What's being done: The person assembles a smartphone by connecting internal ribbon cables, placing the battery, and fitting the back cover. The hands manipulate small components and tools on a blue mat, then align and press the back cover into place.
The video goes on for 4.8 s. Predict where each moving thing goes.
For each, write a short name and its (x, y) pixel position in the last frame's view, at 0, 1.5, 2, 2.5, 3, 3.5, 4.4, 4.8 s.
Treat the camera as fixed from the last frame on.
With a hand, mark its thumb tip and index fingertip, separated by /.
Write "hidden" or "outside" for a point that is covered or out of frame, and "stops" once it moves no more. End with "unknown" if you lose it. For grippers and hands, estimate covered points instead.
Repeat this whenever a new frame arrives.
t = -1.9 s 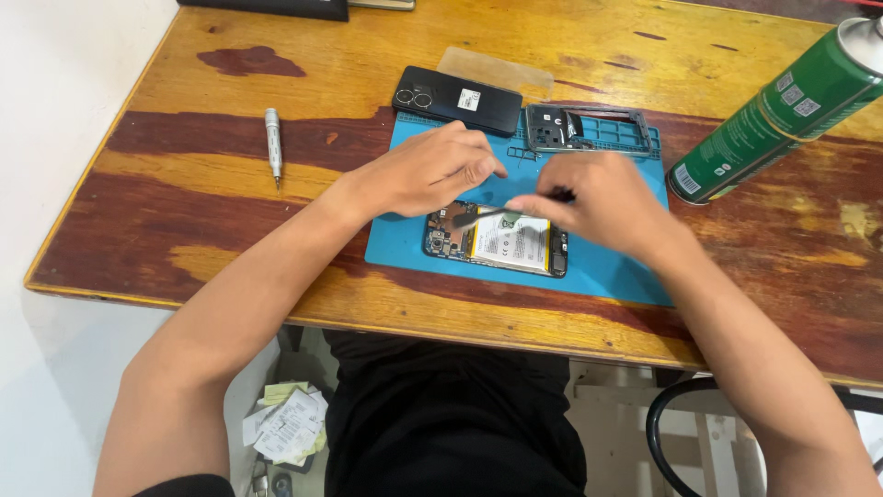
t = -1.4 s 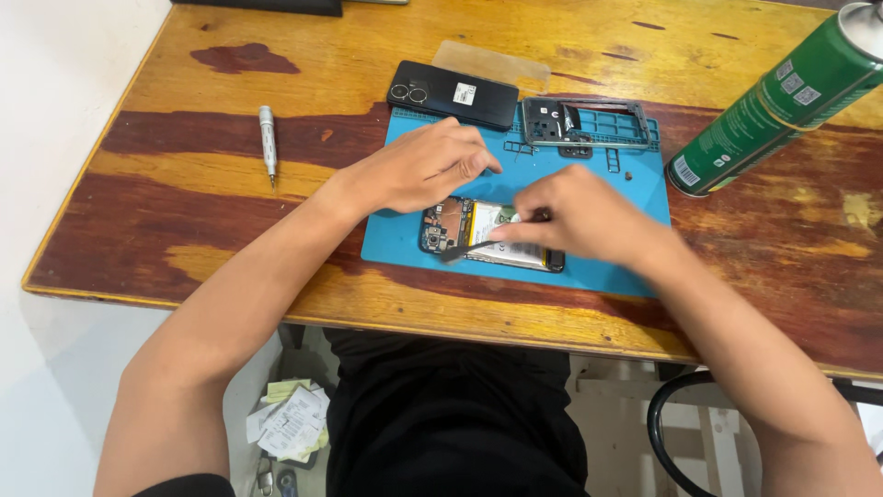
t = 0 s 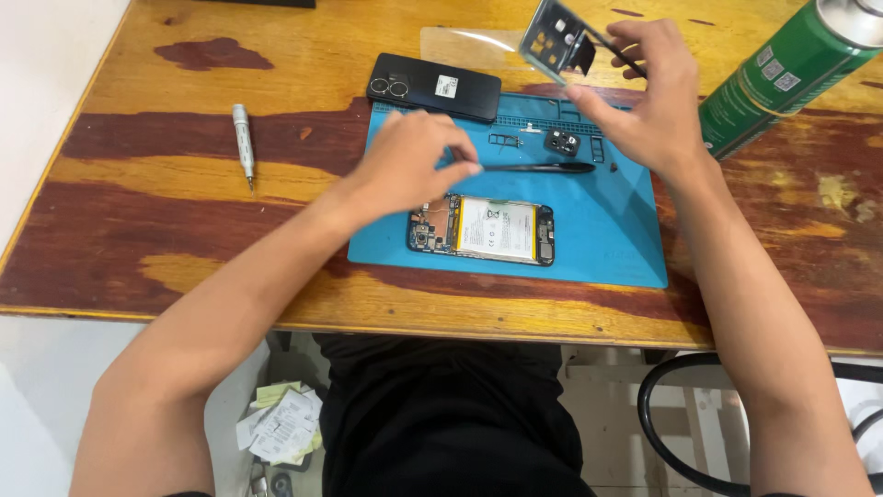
phone midframe with black shield: (586, 48) (514, 131) (465, 183) (461, 202) (456, 209) (455, 211) (452, 220) (446, 220)
left hand: (476, 172)/(471, 167) (478, 179)/(469, 80) (428, 125)/(456, 110) (456, 151)/(448, 146) (456, 142)/(444, 144) stops
right hand: (578, 92)/(613, 41) (516, 174)/(545, 99) (483, 217)/(473, 197) (470, 240)/(456, 224) (464, 251)/(450, 234) (463, 256)/(448, 236) (460, 268)/(452, 239) (455, 270)/(451, 239)

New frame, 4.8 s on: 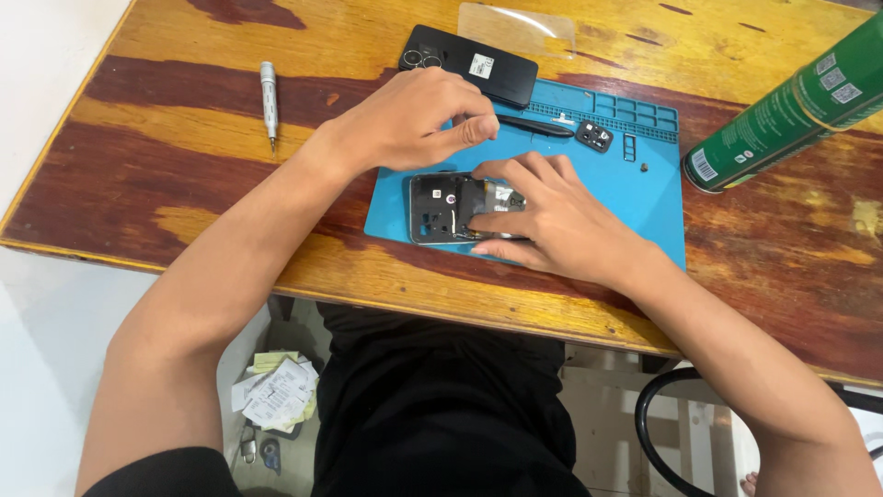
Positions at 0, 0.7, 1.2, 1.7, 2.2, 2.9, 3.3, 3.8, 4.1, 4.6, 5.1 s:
phone midframe with black shield: (481, 210) (478, 213) (478, 213) (481, 218) (479, 217) (491, 212) (494, 215) (503, 215) stops
left hand: (500, 131)/(483, 130) (500, 134)/(479, 133) (502, 135)/(484, 135) (503, 138)/(484, 138) (503, 140)/(482, 140) (501, 161)/(483, 145) (481, 216)/(475, 165) (444, 251)/(469, 176) (444, 250)/(464, 175) (444, 251)/(466, 176) (441, 250)/(471, 174)
right hand: (480, 262)/(479, 230) (482, 263)/(480, 232) (485, 266)/(478, 232) (487, 271)/(481, 238) (482, 267)/(481, 234) (478, 252)/(500, 174) (481, 259)/(497, 165) (495, 275)/(507, 175) (519, 272)/(524, 184) (556, 281)/(532, 189) (552, 285)/(534, 181)

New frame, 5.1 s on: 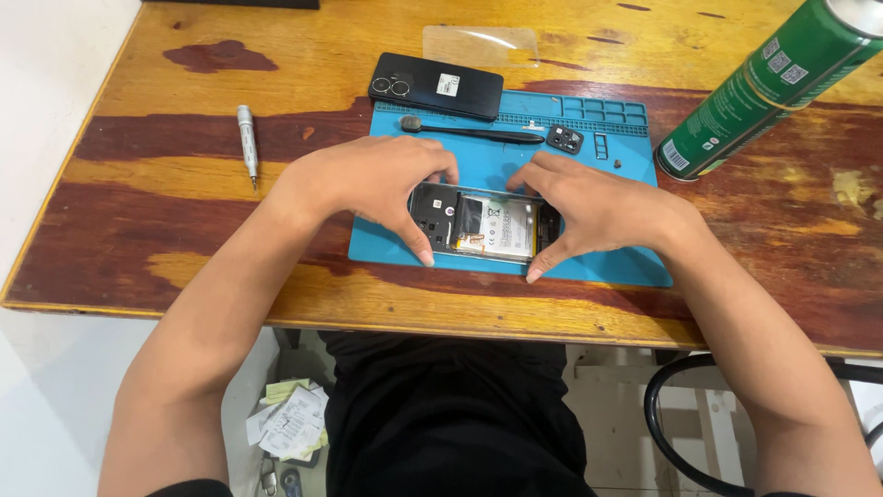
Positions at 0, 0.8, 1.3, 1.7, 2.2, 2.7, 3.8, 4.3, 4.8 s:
phone midframe with black shield: (483, 224) (485, 216) (503, 94) (506, 101) (494, 125) (492, 132) (489, 151) (468, 186) (480, 146)
open phone body with battery: (483, 224) (485, 216) (503, 94) (506, 101) (492, 125) (492, 133) (488, 158) (467, 187) (480, 142)
left hand: (421, 263)/(445, 185) (428, 250)/(440, 182) (438, 85)/(442, 79) (442, 79)/(448, 88) (417, 50)/(408, 95) (430, 61)/(412, 94) (467, 135)/(439, 128) (449, 140)/(425, 159) (440, 115)/(450, 139)
right hand: (534, 286)/(507, 186) (532, 263)/(538, 197) (581, 82)/(568, 84) (593, 75)/(572, 98) (576, 84)/(555, 111) (568, 87)/(551, 110) (540, 148)/(537, 135) (516, 252)/(493, 143) (556, 144)/(536, 123)

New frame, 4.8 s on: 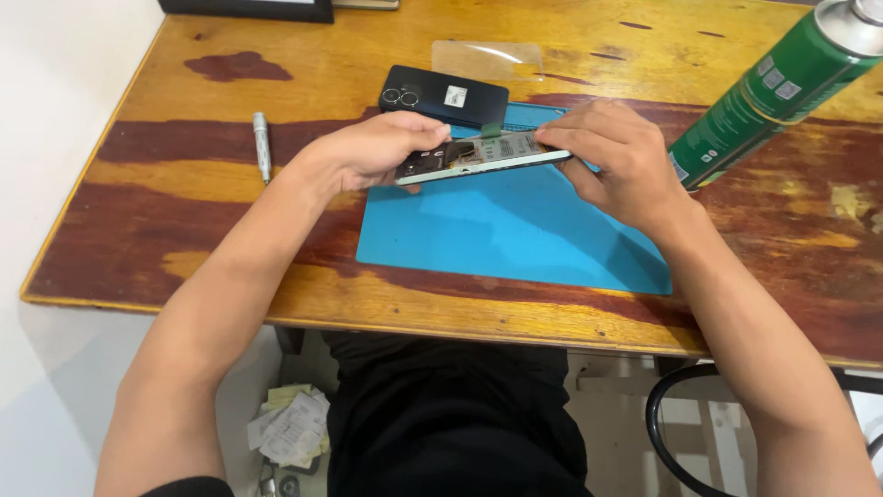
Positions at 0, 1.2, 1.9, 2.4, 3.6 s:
phone midframe with black shield: (486, 156) (500, 156) (488, 137) (489, 132) (502, 112)
open phone body with battery: (486, 152) (498, 168) (488, 146) (487, 141) (502, 106)
left hand: (448, 126)/(457, 149) (480, 156)/(477, 140) (447, 132)/(437, 113) (441, 117)/(428, 108) (432, 93)/(444, 100)
right hand: (559, 154)/(540, 134) (544, 155)/(550, 141) (555, 139)/(558, 117) (558, 131)/(564, 125) (555, 134)/(559, 104)

